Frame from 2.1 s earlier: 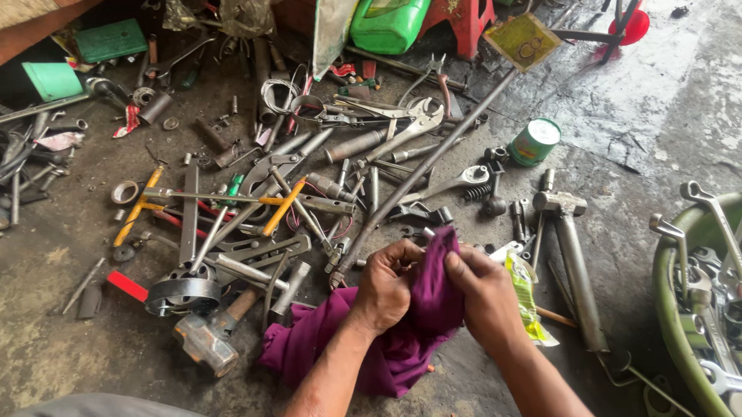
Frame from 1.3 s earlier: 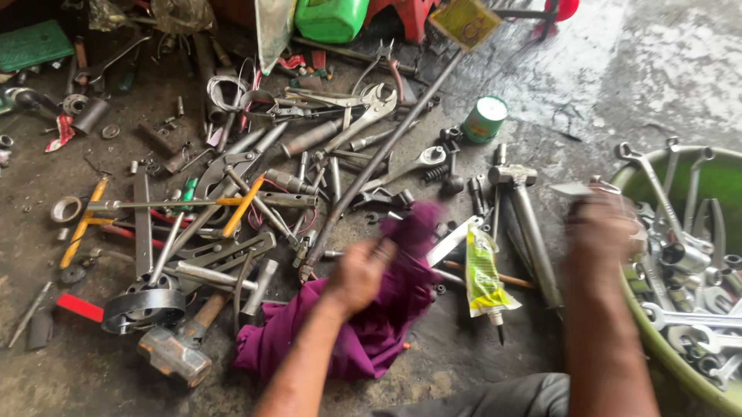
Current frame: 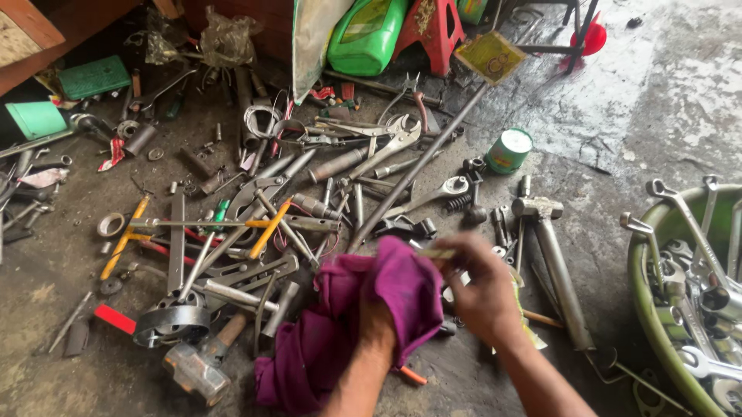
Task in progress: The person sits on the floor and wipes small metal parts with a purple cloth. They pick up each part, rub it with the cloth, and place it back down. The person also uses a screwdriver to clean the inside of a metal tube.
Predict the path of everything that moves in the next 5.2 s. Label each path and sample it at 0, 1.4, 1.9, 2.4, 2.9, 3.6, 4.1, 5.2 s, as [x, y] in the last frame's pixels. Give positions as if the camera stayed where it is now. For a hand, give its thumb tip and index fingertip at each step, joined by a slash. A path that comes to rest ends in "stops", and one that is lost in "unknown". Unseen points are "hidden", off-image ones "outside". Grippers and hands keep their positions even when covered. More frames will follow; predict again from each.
purple cloth: [354, 319] [329, 325] [328, 335] [330, 336] [326, 343] [327, 342] [372, 331] [330, 323]
short steel socket: [438, 254] [422, 302] [406, 276] [393, 280] [422, 290] [420, 289] hidden hidden
left hand: [400, 273]/[405, 260] [366, 267]/[372, 248] [376, 264]/[403, 257] [371, 258]/[386, 256] [401, 264]/[414, 269] [396, 257]/[410, 283] [366, 261]/[386, 267] [292, 268]/[317, 265]
right hand: [435, 262]/[437, 246] [403, 337]/[383, 304] [424, 280]/[418, 279] [406, 303]/[402, 286] [418, 298]/[421, 286] [436, 280]/[433, 287] [506, 265]/[490, 243] [382, 305]/[386, 297]

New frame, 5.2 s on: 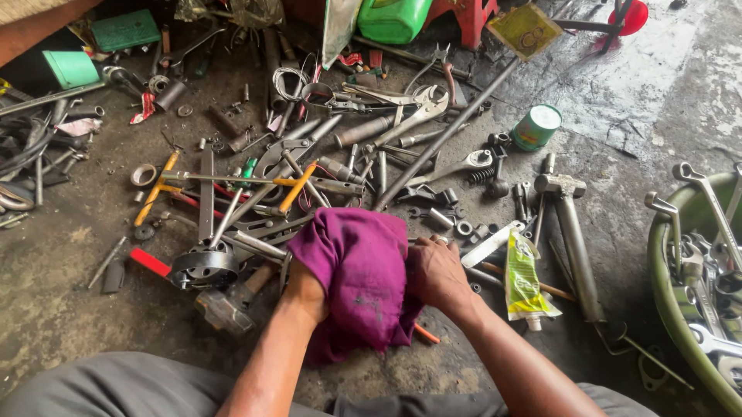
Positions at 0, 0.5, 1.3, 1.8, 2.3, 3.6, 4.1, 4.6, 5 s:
purple cloth: [357, 278] [331, 280] [351, 305] [345, 297] [350, 296] [358, 285] [364, 296] [391, 299] [388, 292]
long tubular steel socket: [441, 219] [442, 220] [432, 239] [425, 252] [419, 234] hidden [419, 242] [430, 246] [406, 227]
left hand: [324, 224]/[347, 224] [269, 204]/[294, 193] [401, 249]/[418, 253] [395, 227]/[399, 235] [411, 227]/[422, 228] [411, 232]/[411, 234] [424, 244]/[419, 242] [425, 242]/[420, 239] [412, 231]/[411, 217]
right hand: [404, 268]/[407, 262] [428, 232]/[435, 219] [421, 262]/[426, 263] [444, 240]/[446, 254] [452, 229]/[443, 227] [439, 251]/[436, 238] [436, 242]/[430, 240] [454, 230]/[446, 234] [433, 252]/[429, 245]

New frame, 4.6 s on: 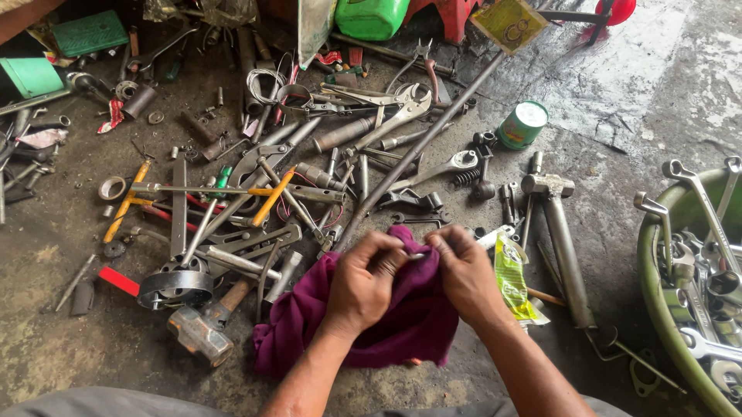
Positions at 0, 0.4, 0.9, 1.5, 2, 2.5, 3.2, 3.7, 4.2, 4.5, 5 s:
purple cloth: [371, 313] [367, 306] [377, 302] [367, 313] [369, 320] [369, 323] [353, 314] [368, 315] [371, 318] [361, 314] [369, 317]
long tubular steel socket: [410, 256] [385, 236] [402, 245] hidden hidden [389, 248] [402, 255] [396, 252] [394, 257] [382, 264] [396, 255]
left hand: [404, 253]/[400, 249] [390, 242]/[389, 226] [409, 254]/[416, 227] [415, 264]/[418, 256] [401, 248]/[401, 251] [395, 249]/[390, 242] [398, 257]/[401, 250] [390, 247]/[394, 254] [400, 263]/[397, 252] [381, 236]/[393, 261] [401, 258]/[401, 249]
right hand: [436, 237]/[428, 240] [414, 261]/[411, 254] [445, 240]/[438, 224] [423, 255]/[421, 250] [414, 262]/[412, 257] [409, 264]/[402, 252] [413, 260]/[407, 245] [410, 263]/[406, 251] [416, 258]/[414, 257] [410, 272]/[402, 261] [423, 261]/[419, 259]

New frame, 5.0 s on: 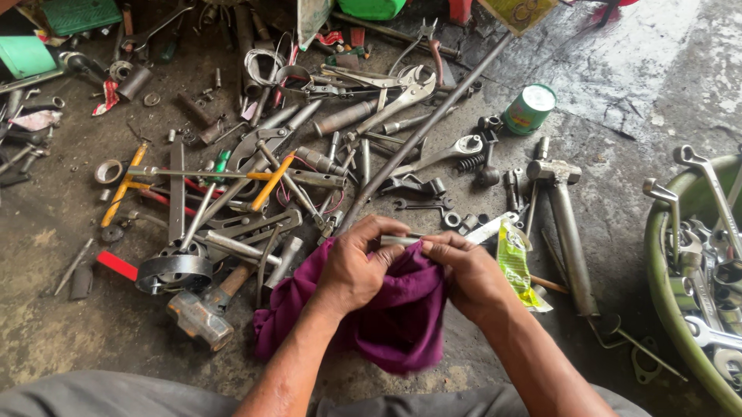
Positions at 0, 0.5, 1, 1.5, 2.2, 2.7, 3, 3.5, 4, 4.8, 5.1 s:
purple cloth: [371, 303] [365, 297] [372, 298] [363, 301] [417, 258] [404, 275] [399, 389] [336, 377] [350, 337] [385, 294] [385, 293]
long tubular steel socket: [399, 241] [409, 264] [390, 234] hidden hidden hidden hidden hidden hidden hidden hidden
left hand: [404, 244]/[404, 234] [396, 235]/[402, 253] [374, 218]/[386, 232] [432, 285]/[419, 254] [355, 208]/[347, 211] [380, 257]/[372, 257] [327, 358]/[328, 383] [325, 379]/[337, 360] [347, 265]/[358, 254] [389, 255]/[397, 243] [392, 247]/[402, 237]
right hand: [426, 247]/[422, 245] [445, 230]/[451, 232] [415, 244]/[423, 232] [653, 203]/[633, 208] [531, 217]/[554, 187] [409, 261]/[403, 245] outside [403, 378]/[385, 309] [409, 332]/[401, 299] [402, 132]/[397, 128] [413, 118]/[423, 118]

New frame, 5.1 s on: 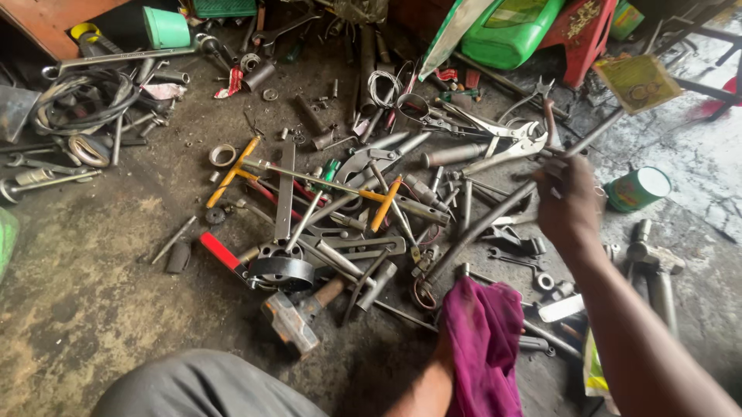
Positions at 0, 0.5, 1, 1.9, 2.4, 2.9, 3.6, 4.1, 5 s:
purple cloth: [483, 345] [466, 378] [469, 359] [480, 362] [477, 340] [508, 357] [509, 364] [521, 359] [504, 376]
slim steel socket: hidden hidden [508, 307] [525, 330] [547, 334] hidden hidden [536, 304] [533, 311]
left hand: [502, 301]/[508, 292] [473, 288]/[485, 282] [463, 283]/[475, 278] [489, 310]/[501, 306] [500, 295]/[516, 289] [498, 304]/[515, 303] [482, 285]/[492, 288] [482, 273]/[509, 276] [500, 295]/[515, 296]
right hand: [542, 178]/[552, 180] [502, 324]/[503, 303] [504, 318]/[512, 319] [525, 334]/[522, 325] [491, 358]/[499, 354] [557, 298]/[539, 304] [528, 315]/[529, 298] [574, 308]/[559, 292] [535, 310]/[535, 307]

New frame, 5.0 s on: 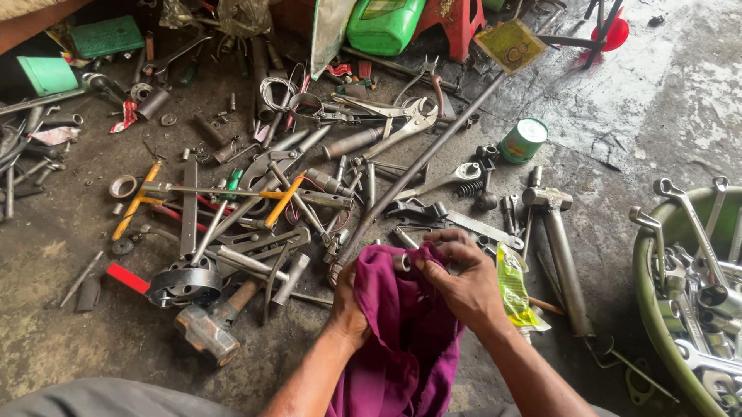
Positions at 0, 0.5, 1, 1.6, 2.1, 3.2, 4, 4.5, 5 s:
purple cloth: [400, 330] [392, 332] [394, 344] [395, 344] [387, 357] [390, 362] [389, 387] [397, 382] [388, 381]
slim steel socket: [402, 263] [399, 258] [403, 263] [404, 268] hidden [402, 265] [405, 290] [417, 294] hidden
left hand: [380, 257]/[399, 255] [374, 257]/[391, 254] [392, 267]/[393, 259] [388, 266]/[396, 260] [355, 251]/[373, 250] [385, 271]/[384, 258] [375, 294]/[386, 294] [385, 296]/[411, 281] [396, 299]/[405, 289]
right hand: [422, 265]/[424, 263] [411, 276]/[403, 256] [411, 272]/[410, 262] [409, 267]/[410, 258] [412, 273]/[413, 268] [411, 278]/[409, 270] [420, 301]/[416, 293] [421, 297]/[423, 293] [432, 308]/[430, 302]

